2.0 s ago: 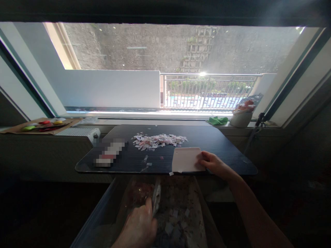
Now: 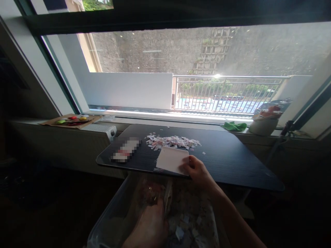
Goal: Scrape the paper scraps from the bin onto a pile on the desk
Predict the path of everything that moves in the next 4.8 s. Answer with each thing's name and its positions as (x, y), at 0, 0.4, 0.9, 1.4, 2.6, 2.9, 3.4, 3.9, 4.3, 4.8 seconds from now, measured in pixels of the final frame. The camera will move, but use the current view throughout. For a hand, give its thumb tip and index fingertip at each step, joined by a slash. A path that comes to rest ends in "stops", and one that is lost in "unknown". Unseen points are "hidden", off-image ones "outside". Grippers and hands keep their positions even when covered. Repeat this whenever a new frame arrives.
white plastic scraper: (172, 160) (167, 165) (168, 156) (166, 156) (177, 163) (198, 157) (207, 155) (201, 149) (206, 156) (201, 161)
right hand: (184, 164)/(183, 162) (180, 168)/(179, 168) (177, 162)/(178, 161) (176, 162)/(177, 162) (189, 168)/(187, 165) (208, 165)/(208, 162) (218, 162)/(217, 160) (210, 155)/(209, 152) (217, 162)/(217, 160) (212, 166)/(211, 164)

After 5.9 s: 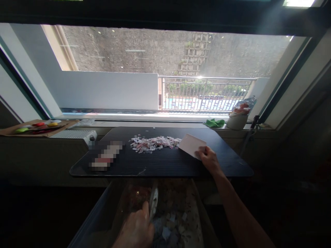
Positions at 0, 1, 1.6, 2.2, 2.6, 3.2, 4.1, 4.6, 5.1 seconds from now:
white plastic scraper: (192, 146) (168, 163) (170, 173) (202, 224) (197, 201) (174, 143) (175, 144) (172, 145) (173, 147)
left hand: (146, 225)/(148, 207) (147, 226)/(149, 208) (146, 226)/(150, 211) (146, 223)/(148, 214) (147, 223)/(149, 215) (147, 227)/(149, 212) (145, 228)/(147, 208) (144, 226)/(146, 206) unknown
right hand: (199, 150)/(198, 150) (178, 168)/(177, 166) (184, 174)/(180, 171) (213, 204)/(205, 199) (211, 197)/(204, 193) (181, 145)/(180, 143) (184, 148)/(182, 145) stops

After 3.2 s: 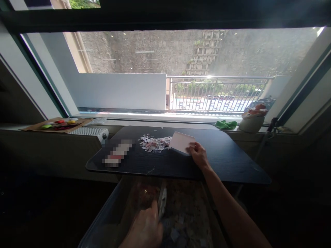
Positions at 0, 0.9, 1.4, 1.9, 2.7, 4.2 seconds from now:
left hand: (156, 226)/(157, 211) (154, 227)/(155, 207) (153, 224)/(154, 205) unknown
right hand: (190, 146)/(189, 144) (193, 149)/(191, 146) (192, 150)/(189, 146) (192, 150)/(189, 147) (197, 149)/(193, 146) (198, 148)/(195, 146)

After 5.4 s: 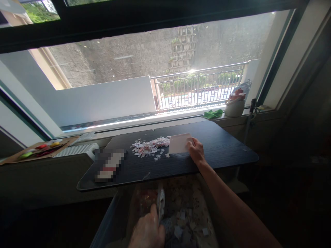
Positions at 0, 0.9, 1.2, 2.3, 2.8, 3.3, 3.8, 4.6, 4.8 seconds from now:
white plastic scraper: (180, 144) (175, 146) (175, 148) (174, 151) (174, 154) (174, 155) (174, 155) (171, 145) (169, 147)
right hand: (189, 143)/(186, 141) (185, 144)/(181, 142) (186, 145)/(181, 143) (185, 146)/(180, 144) (184, 147)/(179, 148) (184, 147)/(179, 148) (184, 147)/(180, 147) (179, 147)/(178, 144) (179, 147)/(177, 145)

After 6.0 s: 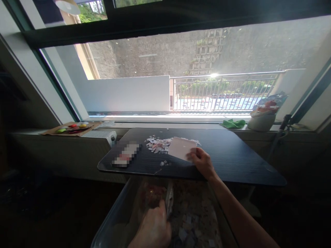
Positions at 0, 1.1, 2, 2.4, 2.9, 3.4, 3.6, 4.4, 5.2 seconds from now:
white plastic scraper: (182, 149) (174, 161) (171, 167) (179, 141) (186, 139) (177, 142) (192, 143) (192, 147) (193, 151)
right hand: (189, 153)/(189, 151) (183, 166)/(183, 164) (184, 169)/(183, 167) (187, 143)/(185, 140) (195, 140)/(191, 137) (187, 140)/(183, 138) (203, 144)/(201, 142) (202, 149)/(200, 147) (205, 150)/(201, 148)

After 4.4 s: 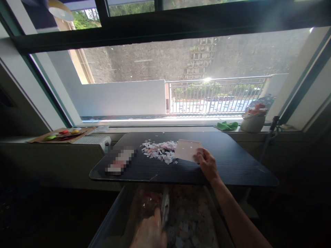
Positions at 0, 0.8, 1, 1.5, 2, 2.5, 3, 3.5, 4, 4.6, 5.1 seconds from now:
white plastic scraper: (188, 151) (189, 155) (188, 154) (185, 157) (193, 167) (187, 172) (185, 169) (185, 173) (177, 175) (177, 171) (171, 168)
right hand: (197, 152)/(196, 150) (200, 153)/(197, 151) (199, 153)/(196, 151) (196, 154)/(193, 152) (203, 175)/(204, 170) (197, 181)/(197, 175) (196, 175)/(196, 170) (196, 178)/(196, 173) (190, 179)/(190, 174) (188, 175)/(187, 171) (182, 167)/(181, 164)

